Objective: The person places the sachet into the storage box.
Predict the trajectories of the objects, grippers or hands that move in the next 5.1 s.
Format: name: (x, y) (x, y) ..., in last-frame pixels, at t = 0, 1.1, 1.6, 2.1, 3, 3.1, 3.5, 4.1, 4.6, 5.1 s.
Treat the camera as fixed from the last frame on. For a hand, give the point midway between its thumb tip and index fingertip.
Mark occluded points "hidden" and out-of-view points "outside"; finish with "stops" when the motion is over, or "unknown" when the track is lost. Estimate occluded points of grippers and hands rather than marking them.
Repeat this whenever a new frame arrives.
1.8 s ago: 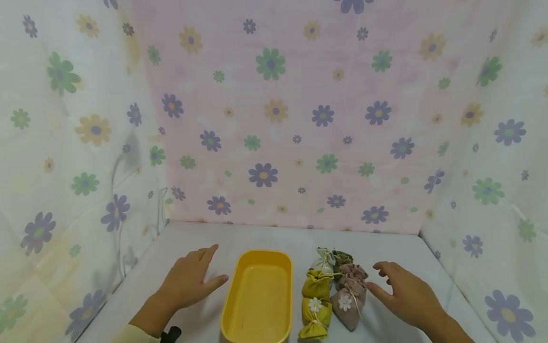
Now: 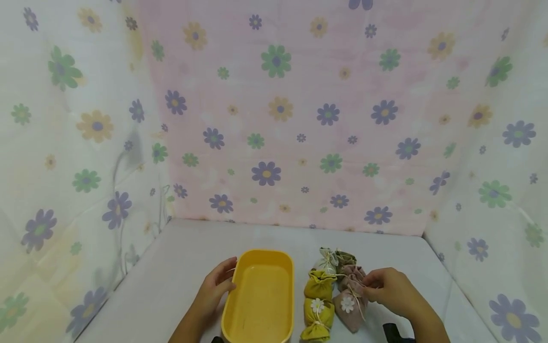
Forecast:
pink sachet with white flower: (350, 308) (352, 302) (354, 296) (350, 291) (314, 281) (310, 280) (289, 276) (272, 271) (264, 267) (258, 267)
right hand: (355, 291) (354, 289) (355, 280) (348, 271) (314, 262) (306, 261) (283, 259) (267, 254) (257, 252) (252, 252)

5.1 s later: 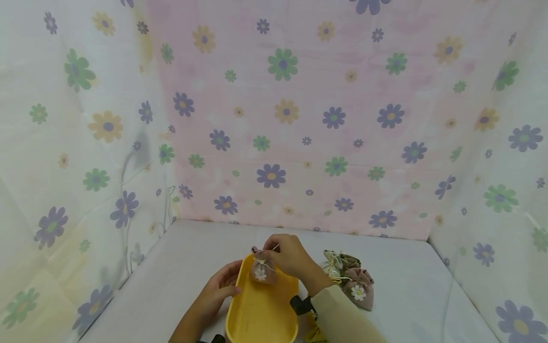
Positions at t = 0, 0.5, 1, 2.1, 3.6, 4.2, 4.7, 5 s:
right hand: (257, 253) (255, 257) (263, 254) (300, 262) (321, 280) stops

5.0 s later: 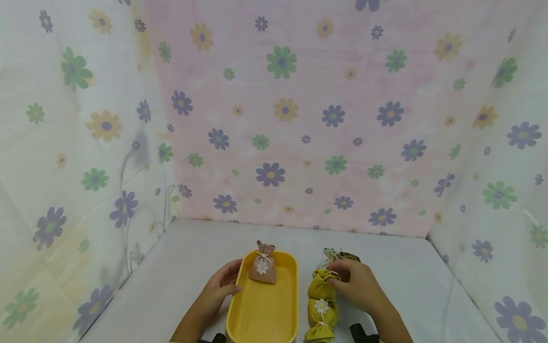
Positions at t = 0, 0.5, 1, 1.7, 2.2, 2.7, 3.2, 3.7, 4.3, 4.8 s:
yellow sachet: (322, 285) (321, 286) (321, 283) (315, 278) (310, 274) (301, 270) (293, 266) (285, 265) (284, 270) (285, 273)
right hand: (320, 275) (319, 274) (319, 270) (309, 264) (303, 258) (295, 253) (287, 250) (278, 249) (278, 253) (279, 256)

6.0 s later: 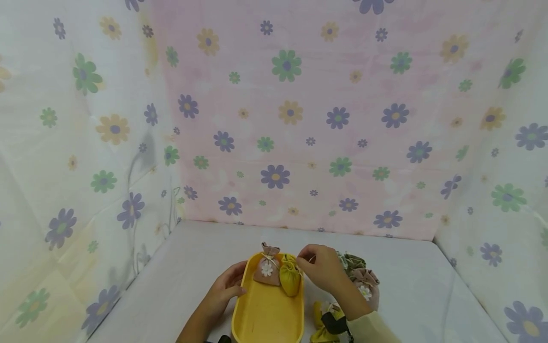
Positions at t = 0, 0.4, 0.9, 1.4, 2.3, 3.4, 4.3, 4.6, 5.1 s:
yellow sachet: (325, 323) (325, 323) (325, 323) (325, 323) (324, 320) (328, 311) (324, 304) (323, 297) (311, 288)
right hand: (291, 260) (294, 272) (305, 291) (321, 311) (324, 331) (326, 298) (322, 286) (322, 279) (308, 269)

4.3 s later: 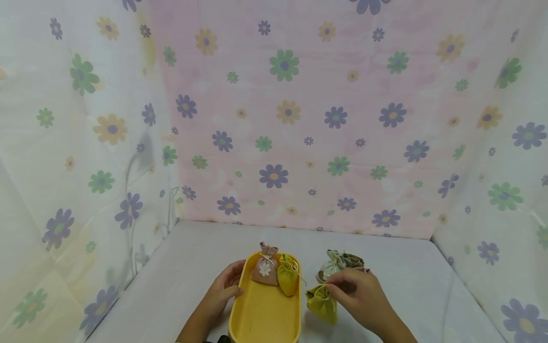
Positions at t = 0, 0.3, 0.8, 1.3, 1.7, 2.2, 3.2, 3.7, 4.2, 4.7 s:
yellow sachet: (322, 303) (321, 296) (308, 287) (292, 283) (280, 278) (269, 278) (262, 284) stops
right hand: (320, 285) (319, 278) (306, 268) (290, 265) (279, 263) (267, 262) (259, 267) (268, 263) (290, 260) (325, 253)

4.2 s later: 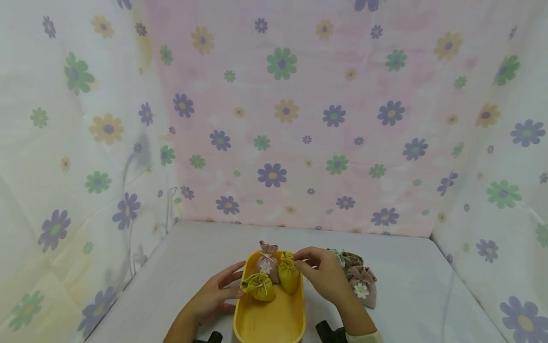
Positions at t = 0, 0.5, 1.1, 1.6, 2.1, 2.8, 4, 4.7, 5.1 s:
pink sachet with white flower: (362, 288) (362, 288) (362, 288) (362, 288) (361, 287) (361, 287) (354, 280) (343, 272) (336, 271)
right hand: (289, 260) (323, 252) (354, 254) (353, 266) (356, 271) (357, 270) (348, 265) (340, 254) (334, 255)

